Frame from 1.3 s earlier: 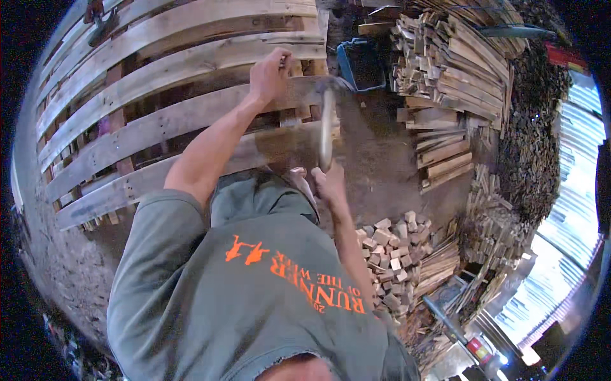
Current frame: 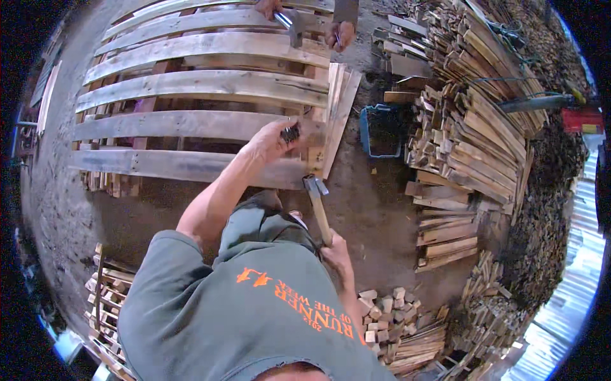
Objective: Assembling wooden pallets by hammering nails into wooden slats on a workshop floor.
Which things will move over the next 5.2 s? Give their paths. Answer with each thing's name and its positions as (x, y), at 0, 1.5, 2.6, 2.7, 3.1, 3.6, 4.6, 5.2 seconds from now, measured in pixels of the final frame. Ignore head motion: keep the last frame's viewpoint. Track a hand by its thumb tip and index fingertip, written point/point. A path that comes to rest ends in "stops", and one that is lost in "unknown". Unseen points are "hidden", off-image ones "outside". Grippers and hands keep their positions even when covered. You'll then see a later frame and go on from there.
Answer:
wooden-handled claw hammer: (319, 208) (337, 118) (341, 113) (362, 99) (340, 123) (379, 116) (413, 128) (335, 120)
bunch of metal nails: (289, 133) (311, 99) (282, 102) (280, 102) (283, 102) stops
left hand: (293, 121)/(295, 123) (324, 102)/(319, 97) (293, 98)/(280, 106) (289, 96)/(277, 105) (291, 97)/(279, 103) (289, 97)/(278, 103) (289, 100)/(280, 104) (287, 103)/(280, 107)
right hand: (321, 246)/(323, 234) (333, 159)/(340, 154) (344, 160)/(345, 153) (353, 150)/(355, 147) (344, 155)/(347, 149) (356, 149)/(361, 147) (362, 141)/(366, 135) (345, 154)/(346, 148)

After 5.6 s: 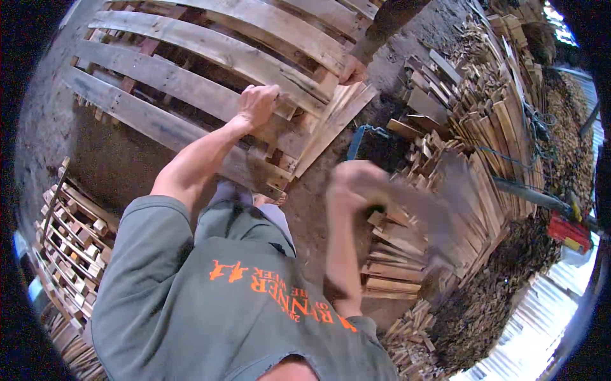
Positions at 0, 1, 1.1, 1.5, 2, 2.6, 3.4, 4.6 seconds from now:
wooden-handled claw hammer: (411, 205) (347, 174) (317, 187) (286, 195) (292, 176) (279, 38) (346, 41) (317, 59)
bunch of metal nails: (277, 95) (284, 99) (282, 97) (280, 103) (225, 97) (183, 105) (179, 106) (173, 105)
left hand: (285, 96)/(272, 97) (288, 98)/(278, 98) (288, 98)/(278, 97) (291, 102)/(280, 102) (234, 92)/(227, 96) (190, 99)/(182, 103) (187, 101)/(178, 109) (183, 95)/(174, 106)
right hand: (341, 166)/(348, 162) (311, 223)/(315, 225) (292, 236)/(295, 233) (269, 237)/(272, 234) (270, 218)/(285, 211) (309, 81)/(300, 59) (342, 78)/(349, 61) (351, 88)/(341, 72)

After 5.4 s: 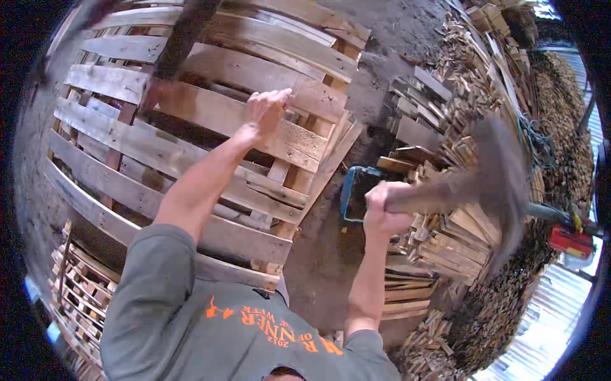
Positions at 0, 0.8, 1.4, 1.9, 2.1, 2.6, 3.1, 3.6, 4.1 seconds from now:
wooden-handled claw hammer: (453, 192) (345, 125) (343, 129) (412, 136) (330, 151) (306, 277) (305, 280) (307, 299) (264, 304)
bunch of metal nails: (286, 96) (289, 94) (290, 97) (292, 93) (291, 95) (279, 118) (228, 243) (229, 264) (198, 303)
left hand: (284, 96)/(289, 90) (292, 97)/(289, 94) (287, 99)/(287, 101) (290, 95)/(288, 97) (292, 102)/(285, 105) (293, 116)/(287, 119) (244, 238)/(239, 251) (242, 258)/(239, 271) (193, 292)/(199, 305)
right hand: (377, 186)/(384, 191) (346, 167)/(349, 168) (337, 175)/(341, 171) (361, 160)/(363, 158) (321, 203)/(321, 201) (284, 312)/(287, 312) (279, 312)/(281, 311) (283, 325)/(284, 325) (271, 328)/(275, 326)

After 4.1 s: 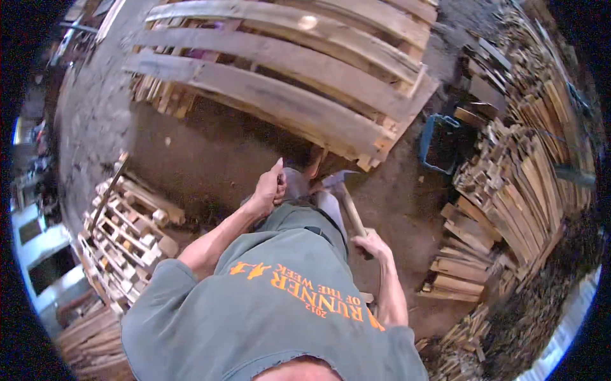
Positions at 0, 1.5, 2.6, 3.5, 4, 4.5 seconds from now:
wooden-handled claw hammer: (349, 208) (268, 165) hidden hidden hidden hidden
bunch of metal nails: (281, 177) (193, 214) hidden hidden hidden hidden
slatted wooden pallet with corner blocks: (282, 29) (282, 29) (282, 29) (258, 27) (260, 27) (276, 24)
left hand: (280, 161)/(280, 181) (191, 203)/(193, 215) (201, 216)/(206, 224) (216, 72)/(213, 76) (199, 70)/(202, 71) (182, 61)/(192, 64)
right hand: (351, 241)/(356, 241) (259, 197)/(262, 202) (308, 148)/(307, 146) (332, 114)/(330, 98) (341, 123)/(332, 108) (386, 127)/(384, 121)

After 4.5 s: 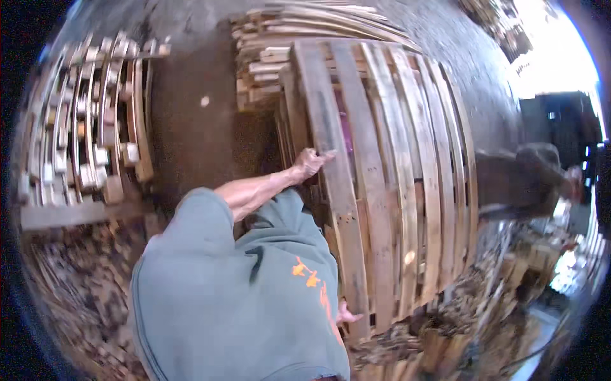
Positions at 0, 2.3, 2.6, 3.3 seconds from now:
slatted wooden pallet with corner blocks: (391, 190) (396, 181) (392, 178) (405, 178)
left hand: (340, 158)/(335, 160) (291, 123)/(298, 124) (299, 114)/(302, 116) (274, 107)/(271, 114)
right hand: (366, 321)/(366, 312) (334, 263)/(332, 254) (328, 262)/(330, 258) (318, 294)/(312, 283)

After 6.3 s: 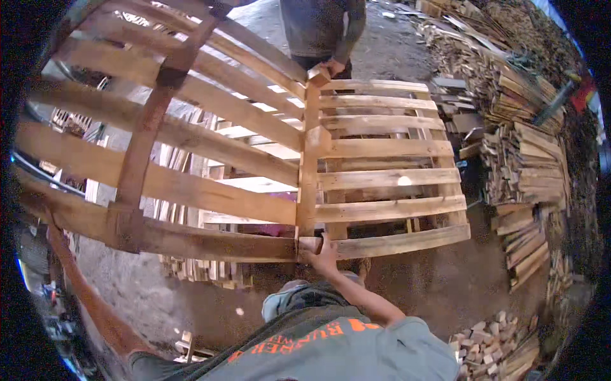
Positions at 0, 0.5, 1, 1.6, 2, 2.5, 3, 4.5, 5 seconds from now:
bunch of metal nails: hidden hidden hidden (334, 287) (340, 288) (362, 266) (309, 300) (313, 309) (273, 222)
slatted wooden pallet with corner blocks: (167, 124) (261, 140) (335, 172) (344, 178) stops
left hand: (50, 191)/(56, 201) (145, 243)/(155, 247) (251, 252)/(248, 250) (327, 268)/(335, 284) (337, 273)/(341, 285) (362, 254)/(362, 266) (311, 286)/(315, 291) (309, 296)/(312, 311) (278, 213)/(276, 223)
right hand: (304, 252)/(326, 233) (406, 245)/(422, 228) (471, 236)/(483, 222) (395, 270)/(407, 265) (384, 259)/(392, 254) (383, 261)/(388, 258) (368, 262)/(372, 261) (362, 279)/(367, 269) (401, 308)/(405, 302)

